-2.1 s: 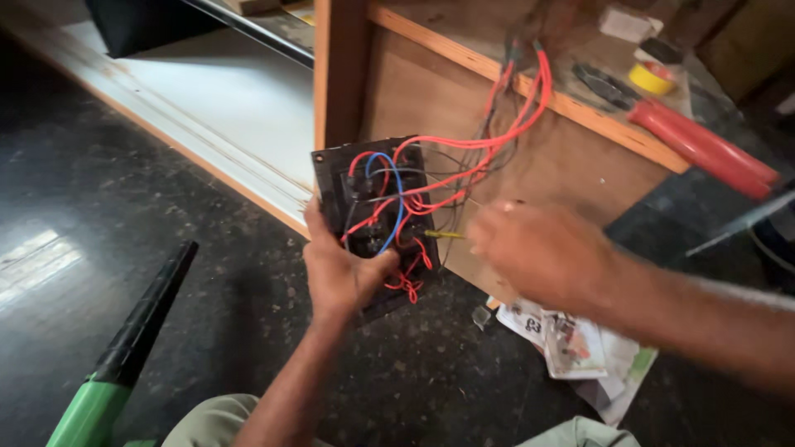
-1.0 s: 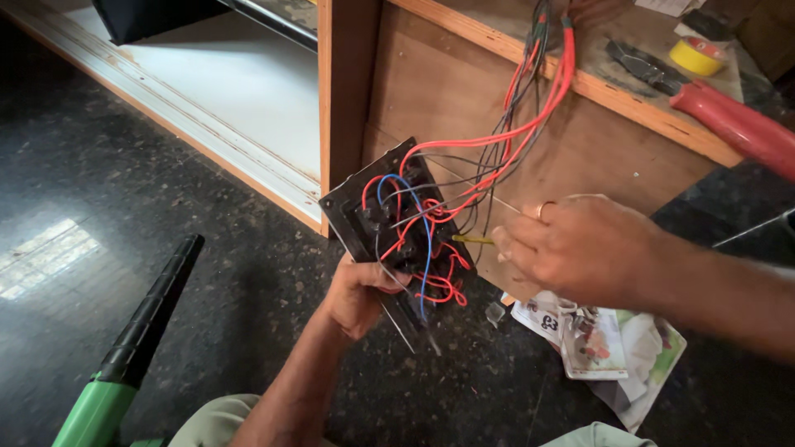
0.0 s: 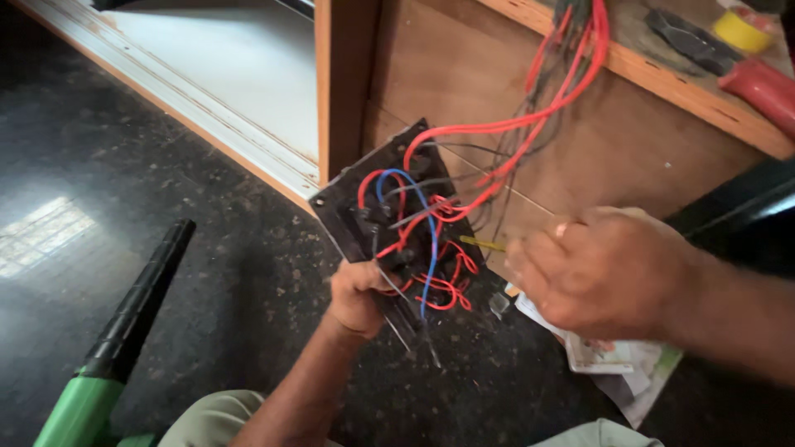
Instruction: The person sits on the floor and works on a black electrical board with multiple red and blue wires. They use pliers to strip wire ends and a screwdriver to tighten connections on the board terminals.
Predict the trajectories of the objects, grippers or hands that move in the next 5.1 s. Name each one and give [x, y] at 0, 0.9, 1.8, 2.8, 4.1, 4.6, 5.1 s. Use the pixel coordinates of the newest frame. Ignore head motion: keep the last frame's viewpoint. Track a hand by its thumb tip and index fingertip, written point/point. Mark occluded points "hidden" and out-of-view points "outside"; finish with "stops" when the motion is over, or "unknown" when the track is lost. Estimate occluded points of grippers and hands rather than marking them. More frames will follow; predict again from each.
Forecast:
black electrical switchboard with wires: [397, 230] [401, 231] [398, 230] [435, 250] [427, 245] [427, 244] [416, 238]
yellow screwdriver: [497, 247] [519, 265] [517, 264] [545, 247] [518, 277] [502, 277] [500, 276]
left hand: [384, 278]/[396, 258] [388, 279]/[400, 269] [394, 287]/[404, 242] [443, 276]/[444, 243] [419, 290]/[428, 256] [415, 292]/[415, 273] [409, 285]/[409, 268]
right hand: [556, 285]/[525, 247] [547, 293]/[553, 257] [538, 292]/[559, 258] [533, 272]/[539, 247] [505, 294]/[515, 277] [503, 289]/[525, 282] [506, 293]/[543, 290]

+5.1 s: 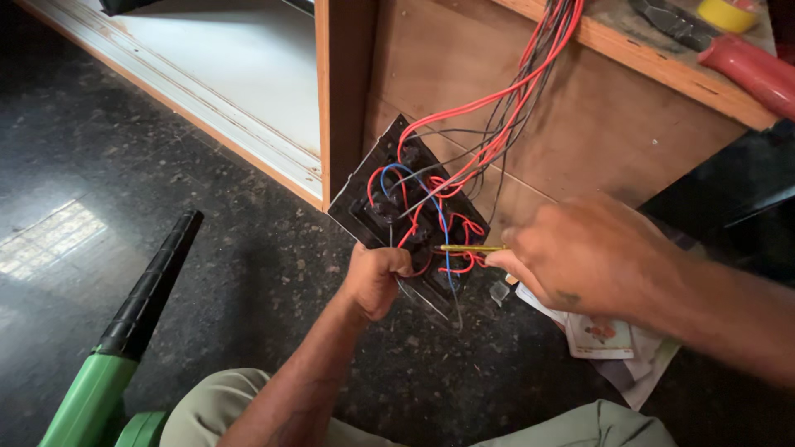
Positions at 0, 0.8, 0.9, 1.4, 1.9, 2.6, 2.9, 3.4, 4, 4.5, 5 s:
black electrical switchboard with wires: [412, 217] [417, 216] [418, 216] [423, 225] [424, 228] [424, 228] [424, 228] [424, 227] [427, 228] [429, 228] [426, 217]
yellow screwdriver: [492, 248] [466, 242] [465, 245] [455, 243] [456, 245] [478, 235] [457, 244] [474, 242] [466, 244] [500, 228] [448, 245]
right hand: [497, 264]/[534, 262] [476, 250]/[495, 244] [470, 268]/[471, 247] [480, 242]/[498, 241] [476, 251]/[498, 236] [465, 256]/[470, 229] [478, 255]/[486, 238] [470, 261]/[475, 230] [490, 247]/[500, 236] [493, 276]/[508, 272] [450, 264]/[461, 252]

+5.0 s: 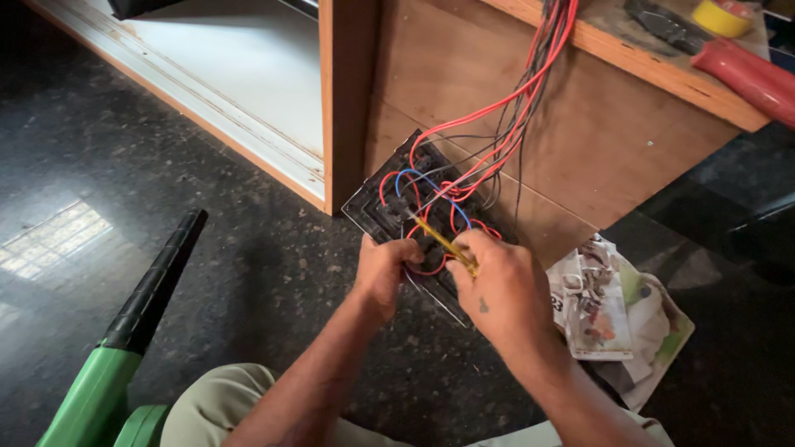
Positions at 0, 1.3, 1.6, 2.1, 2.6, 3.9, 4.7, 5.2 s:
black electrical switchboard with wires: [426, 219] [430, 201] [424, 197] [419, 196] [431, 186] [441, 217] [419, 189] [416, 187]
yellow screwdriver: [447, 245] [474, 232] [457, 249] [415, 332] [425, 335] stops
red-handled pliers: [720, 60] [720, 60] [720, 60] [720, 60] [720, 60] [551, 364] [566, 290] [559, 278]
left hand: [416, 251]/[414, 239] [453, 246]/[454, 243] [437, 241]/[448, 242] [431, 235]/[433, 246] [445, 230]/[434, 226] [457, 260]/[452, 247] [442, 256]/[444, 242] [437, 257]/[439, 239]
right hand: [448, 263]/[460, 252] [459, 252]/[464, 256] [441, 276]/[433, 249] [423, 346]/[420, 334] [441, 315]/[442, 310] [515, 357]/[482, 366] [571, 321]/[575, 249] [568, 303]/[578, 234]

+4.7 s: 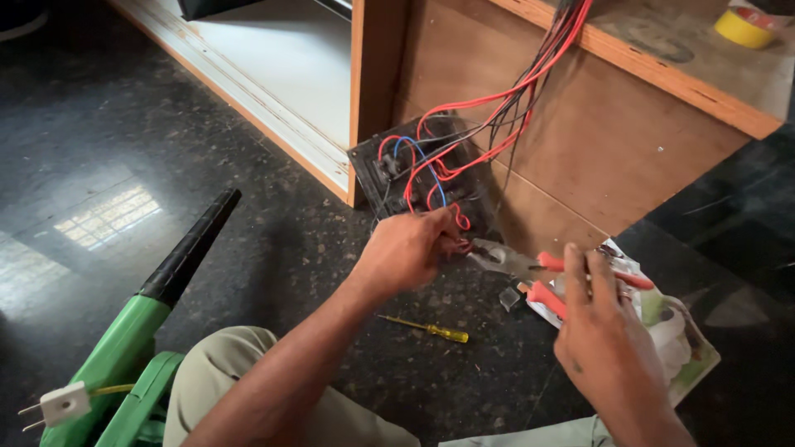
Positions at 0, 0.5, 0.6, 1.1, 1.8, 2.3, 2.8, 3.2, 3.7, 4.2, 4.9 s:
red-handled pliers: [553, 279] [548, 268] [551, 262] [544, 263] [524, 280] [528, 273] [539, 282] [503, 334] [551, 310] [530, 291] [492, 345]
left hand: [444, 250]/[446, 235] [440, 251]/[443, 233] [438, 252]/[444, 233] [441, 259]/[448, 238] [435, 255]/[447, 235] [450, 246]/[447, 233] [442, 255]/[447, 246] [442, 261]/[454, 249] [439, 267]/[455, 252] [445, 263]/[457, 250] [446, 273]/[460, 263]
right hand: [568, 324]/[575, 250] [567, 305]/[578, 234] [571, 300]/[583, 228] [567, 282]/[577, 222] [545, 301]/[564, 286] [543, 293]/[568, 277] [568, 312]/[594, 300] [524, 343]/[516, 388] [559, 347]/[558, 321] [560, 331]/[566, 267] [525, 350]/[524, 407]

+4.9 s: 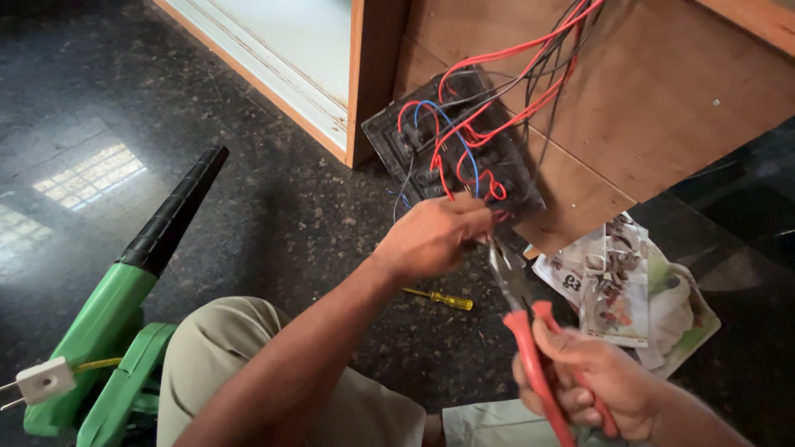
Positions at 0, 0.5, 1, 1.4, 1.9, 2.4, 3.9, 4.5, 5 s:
red-handled pliers: [532, 325] [577, 268] [566, 265] [535, 321] [577, 270] [563, 251] [493, 273] stops
left hand: [464, 242]/[481, 231] [464, 230]/[479, 216] [467, 228]/[483, 217] [467, 244]/[493, 235] [462, 235]/[486, 212] [459, 231]/[481, 211] [480, 226]/[478, 217] [482, 235]/[486, 213] [480, 235]/[486, 212]
right hand: [545, 323]/[543, 382] [587, 307]/[608, 242] [586, 301]/[610, 273] [552, 303]/[555, 379] [582, 299]/[583, 257] [586, 288]/[601, 240] [478, 283]/[466, 277] [475, 277]/[461, 276] [474, 276]/[465, 277]

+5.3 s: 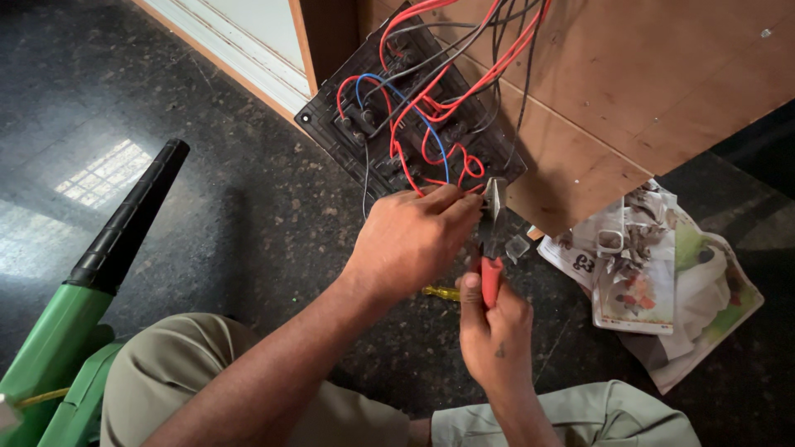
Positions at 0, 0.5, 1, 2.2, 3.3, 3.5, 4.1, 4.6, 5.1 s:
red-handled pliers: [487, 268] [484, 270] [477, 275] [507, 289] [543, 271] [543, 267] [513, 329] [566, 294] [560, 279]
left hand: [466, 229]/[474, 200] [467, 244]/[475, 211] [470, 248]/[476, 214] [457, 227]/[471, 210] [441, 212]/[454, 198] [441, 211]/[457, 195] [445, 232]/[450, 221] [441, 230]/[460, 215] [440, 229]/[456, 215]
right hand: [466, 275]/[466, 271] [450, 277]/[451, 290] [453, 275]/[444, 288] [498, 290]/[485, 273] [544, 304]/[584, 244] [551, 308]/[592, 243] [520, 338]/[502, 380] [577, 337]/[595, 266] [571, 320]/[587, 284]

